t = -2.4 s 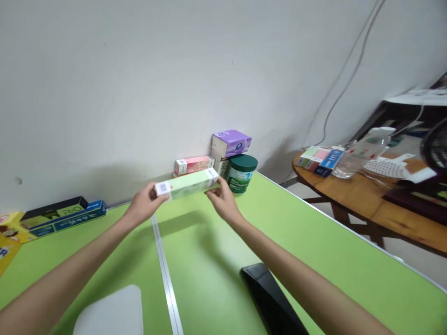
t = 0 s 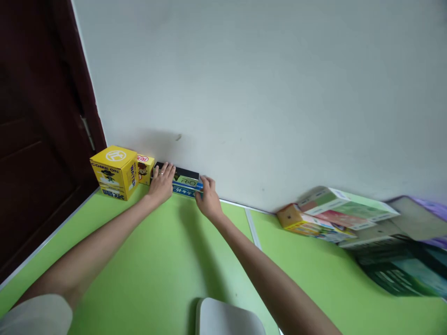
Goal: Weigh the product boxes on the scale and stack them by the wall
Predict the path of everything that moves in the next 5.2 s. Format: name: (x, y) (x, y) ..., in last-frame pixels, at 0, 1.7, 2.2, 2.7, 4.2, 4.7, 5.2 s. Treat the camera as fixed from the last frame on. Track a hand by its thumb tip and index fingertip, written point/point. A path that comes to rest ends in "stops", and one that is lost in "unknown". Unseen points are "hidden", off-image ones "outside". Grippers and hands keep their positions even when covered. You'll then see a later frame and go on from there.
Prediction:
light green and white toothpaste box: (349, 204) (349, 204) (349, 204) (349, 204) (354, 198) (350, 200) (342, 197)
pink and white toothpaste box: (342, 219) (342, 219) (342, 219) (342, 219) (342, 219) (349, 217) (356, 221)
black and silver toothpaste box: (179, 176) outside outside outside (345, 242) (340, 244) (340, 244)
right hand: (197, 194)/(198, 177) outside outside outside (359, 250)/(356, 235) (358, 241)/(356, 225) (371, 235)/(357, 236)

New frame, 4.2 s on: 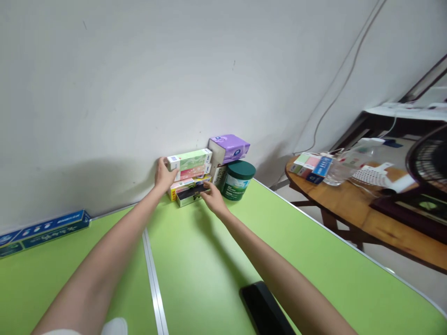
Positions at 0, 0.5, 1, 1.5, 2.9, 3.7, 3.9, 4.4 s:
light green and white toothpaste box: (189, 159) (191, 160) (183, 162) (173, 159) (188, 167) (185, 170) stops
pink and white toothpaste box: (192, 172) (192, 173) (193, 175) (192, 177) (188, 179) stops
left hand: (177, 170)/(168, 157) (179, 176)/(172, 167) (175, 176)/(167, 171) (160, 173)/(163, 177) (175, 180)/(169, 165) (169, 194)/(165, 179) (170, 241)/(173, 235) unknown
right hand: (201, 193)/(200, 182) (200, 187)/(201, 175) (198, 180)/(195, 185) (193, 174)/(192, 176) (202, 171)/(202, 172) (199, 192)/(197, 184) (185, 243)/(180, 240) outside

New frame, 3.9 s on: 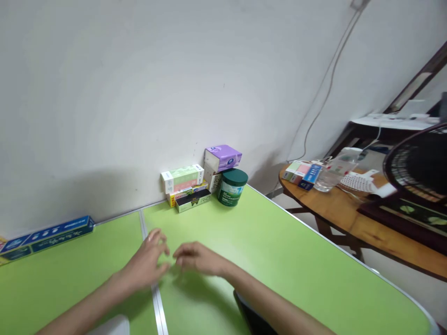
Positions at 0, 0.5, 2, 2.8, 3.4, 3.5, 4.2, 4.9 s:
black and silver toothpaste box: (193, 199) (193, 199) (192, 201) (196, 199) (205, 197) stops
long blue toothpaste box: (47, 238) (47, 238) (47, 238) (47, 238) (47, 238) (47, 238) (58, 239) (91, 279)
left hand: (168, 244)/(172, 238) outside unknown
right hand: (183, 245)/(179, 242) outside (182, 206)/(199, 197) (174, 210)/(189, 202) (163, 194)/(170, 197) unknown

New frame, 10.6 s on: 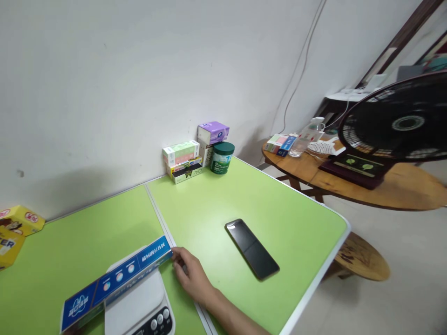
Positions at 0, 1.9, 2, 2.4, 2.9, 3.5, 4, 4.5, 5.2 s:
black and silver toothpaste box: (188, 172) (188, 172) (188, 172) (188, 172) (193, 177) (185, 204) (188, 183) (190, 172) (194, 170)
long blue toothpaste box: (117, 282) (153, 245) (171, 224) (192, 209) (192, 209) (190, 212) (192, 189) (194, 180) (200, 177)
right hand: (176, 265)/(168, 252) (194, 222)/(188, 219) (202, 209)/(199, 212) (209, 181)/(207, 178) (208, 175)/(208, 169) (210, 202)/(211, 192) (207, 179)/(211, 170) (203, 178)/(208, 167) (158, 248)/(153, 248)

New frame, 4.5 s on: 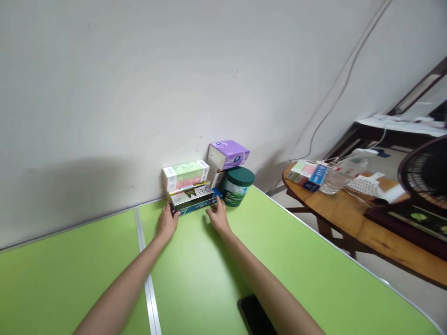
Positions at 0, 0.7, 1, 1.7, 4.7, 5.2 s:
yellow cube-shaped box: outside outside outside outside (176, 300) hidden
left hand: (177, 212)/(170, 201) outside/(128, 332) outside outside outside outside
right hand: (207, 210)/(215, 194) outside outside outside outside outside

